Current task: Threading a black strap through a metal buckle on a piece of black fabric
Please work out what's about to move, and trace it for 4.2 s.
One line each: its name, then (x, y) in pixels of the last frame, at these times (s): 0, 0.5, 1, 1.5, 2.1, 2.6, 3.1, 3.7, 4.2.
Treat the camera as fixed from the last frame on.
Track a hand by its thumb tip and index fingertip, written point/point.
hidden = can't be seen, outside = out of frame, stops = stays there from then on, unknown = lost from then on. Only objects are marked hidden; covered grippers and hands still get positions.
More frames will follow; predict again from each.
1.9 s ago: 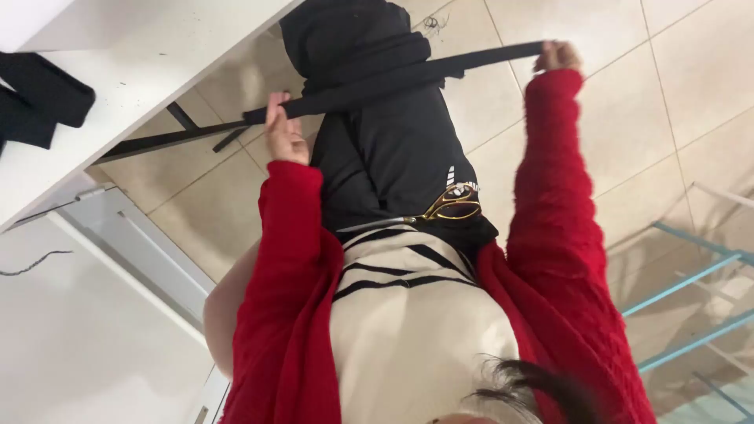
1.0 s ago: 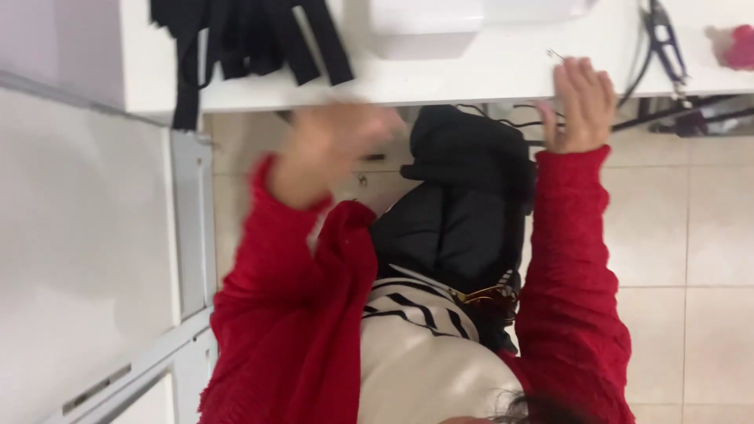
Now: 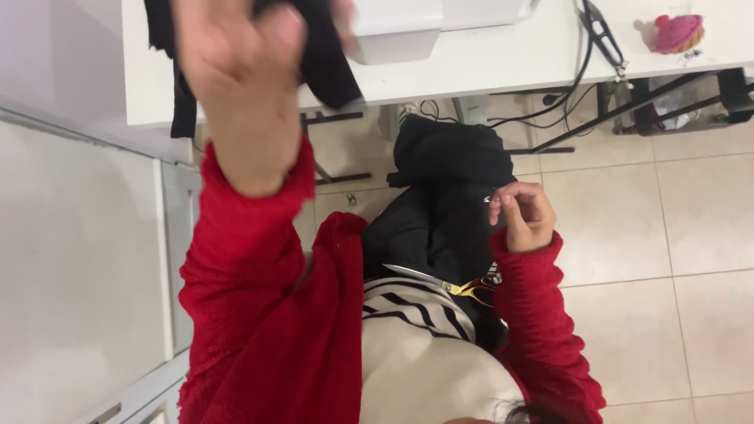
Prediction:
black fabric strap: (401, 117) (515, 228) (482, 223) (459, 235) (486, 293) (492, 293) stops
small metal safety pin: (488, 199) (549, 189) (444, 265) (473, 251) (509, 234) (511, 231) (508, 239) (511, 239) (520, 239)
right hand: (506, 194)/(504, 195) (538, 204)/(547, 172) (454, 268)/(446, 265) (506, 249)/(494, 240) (515, 237)/(512, 227) (510, 237)/(519, 236) (503, 245)/(511, 245) (504, 240)/(509, 239) (530, 242)/(536, 241)

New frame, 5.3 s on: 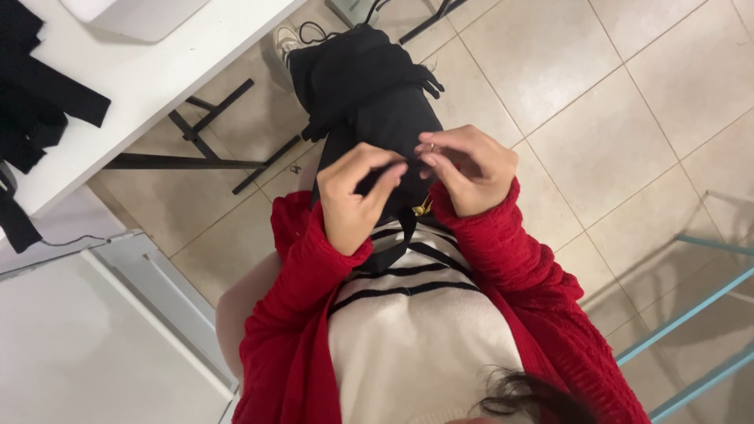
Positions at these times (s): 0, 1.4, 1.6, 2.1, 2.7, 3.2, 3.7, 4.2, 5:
small metal safety pin: (430, 147) (403, 158) (403, 157) (412, 162) (422, 180) (416, 176) (421, 182) (413, 161) (400, 151)
left hand: (406, 162)/(409, 159) (390, 159)/(389, 156) (392, 159)/(390, 156) (401, 160)/(405, 159) (416, 186)/(422, 196) (413, 176)/(416, 192) (405, 175)/(413, 196) (420, 164)/(416, 160) (389, 155)/(395, 150)
right hand: (422, 152)/(426, 142) (413, 157)/(416, 156) (411, 158)/(416, 157) (427, 157)/(428, 152) (425, 175)/(423, 172) (418, 183)/(416, 169) (423, 182)/(423, 175) (421, 155)/(418, 149) (410, 153)/(403, 146)

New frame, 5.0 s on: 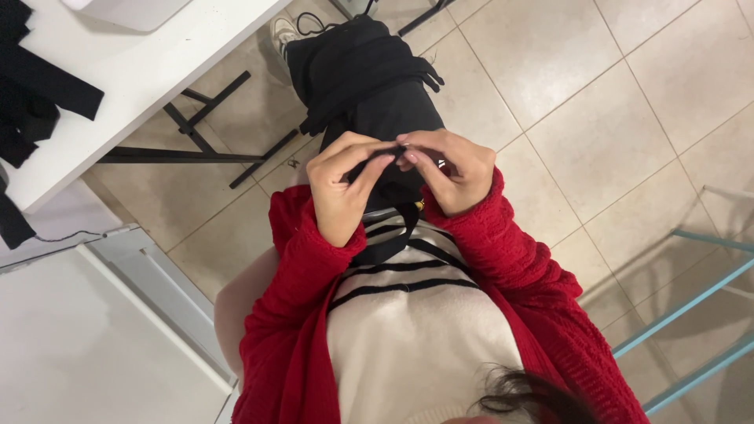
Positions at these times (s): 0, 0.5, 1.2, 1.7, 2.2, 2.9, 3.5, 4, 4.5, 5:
black fabric strap: (409, 219) (409, 217) (409, 202) (415, 218) (410, 220) (404, 220) (402, 220) (405, 219) (409, 218) (389, 206)
left hand: (390, 149)/(396, 144) (405, 152)/(407, 150) (340, 139)/(338, 121) (395, 159)/(384, 165) (402, 156)/(390, 156) (390, 152)/(385, 156) (386, 158)/(379, 166) (387, 167)/(386, 178) (393, 179)/(389, 189) (388, 180)/(388, 178)
right hand: (411, 147)/(404, 140) (417, 142)/(424, 135) (408, 150)/(404, 146) (410, 152)/(413, 146) (410, 141)/(417, 131) (403, 143)/(405, 141) (393, 157)/(406, 151) (401, 182)/(397, 179) (394, 183)/(407, 176) (400, 191)/(397, 184)

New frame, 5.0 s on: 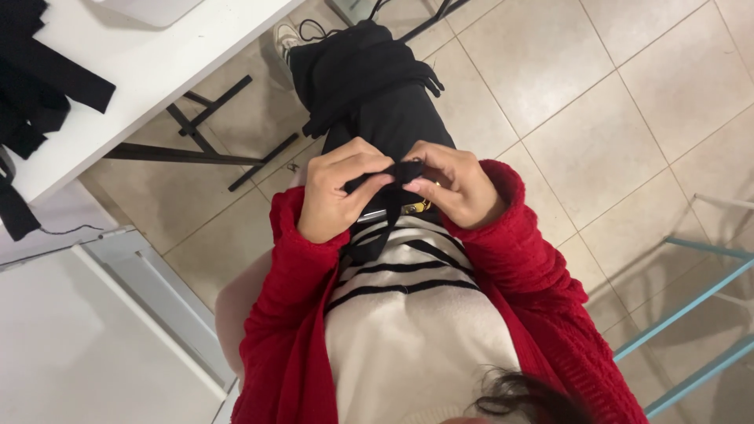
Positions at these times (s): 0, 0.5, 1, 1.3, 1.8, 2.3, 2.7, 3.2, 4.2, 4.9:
left hand: (394, 174)/(395, 172) (392, 169)/(390, 175) (397, 169)/(392, 172) (393, 166)/(386, 167) (393, 158)/(381, 160) (397, 163)/(394, 166) (387, 158)/(389, 166) (391, 157)/(389, 158) (394, 164)/(388, 163) (403, 176)/(398, 181)
right hand: (405, 186)/(402, 180) (411, 174)/(425, 166) (414, 169)/(415, 168) (421, 160)/(428, 143) (391, 171)/(400, 146) (411, 146)/(422, 139) (389, 169)/(401, 148) (411, 152)/(414, 149) (419, 156)/(407, 116) (437, 162)/(423, 158)

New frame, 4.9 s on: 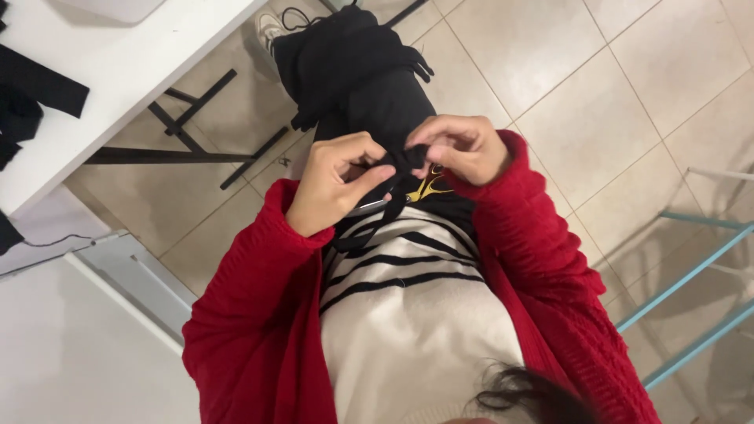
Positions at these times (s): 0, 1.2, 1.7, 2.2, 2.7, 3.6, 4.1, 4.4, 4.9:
black fabric strap: (398, 192) (390, 190) (394, 189) (379, 185) (376, 187) (375, 190) (379, 193) (389, 190) (376, 200)
left hand: (397, 170)/(391, 175) (383, 165)/(380, 170) (398, 177)/(391, 177) (392, 165)/(381, 155) (385, 157)/(385, 152) (390, 163)/(394, 157) (394, 164)/(397, 161) (406, 161)/(411, 159) (417, 178)/(406, 133)
right hand: (430, 153)/(416, 150) (401, 163)/(410, 140) (409, 165)/(401, 159) (407, 149)/(412, 134) (396, 166)/(398, 148) (403, 167)/(406, 153) (443, 148)/(445, 143) (425, 170)/(417, 142) (407, 182)/(407, 168)

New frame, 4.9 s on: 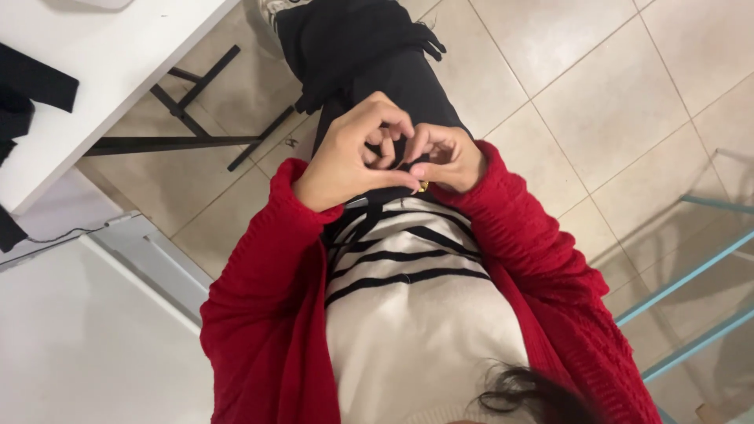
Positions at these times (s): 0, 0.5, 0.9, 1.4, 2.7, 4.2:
black fabric strap: (379, 194) (379, 75) (387, 112) (374, 117) (359, 128) (369, 132)
left hand: (423, 174)/(411, 126) (332, 75)/(316, 72) (392, 115)/(388, 128) (395, 137)/(390, 151) (378, 168)/(379, 170) (360, 126)/(358, 124)
right hand: (413, 173)/(413, 158) (469, 111)/(476, 111) (413, 139)/(431, 132) (399, 155)/(398, 135) (382, 175)/(378, 156) (376, 147)/(385, 140)

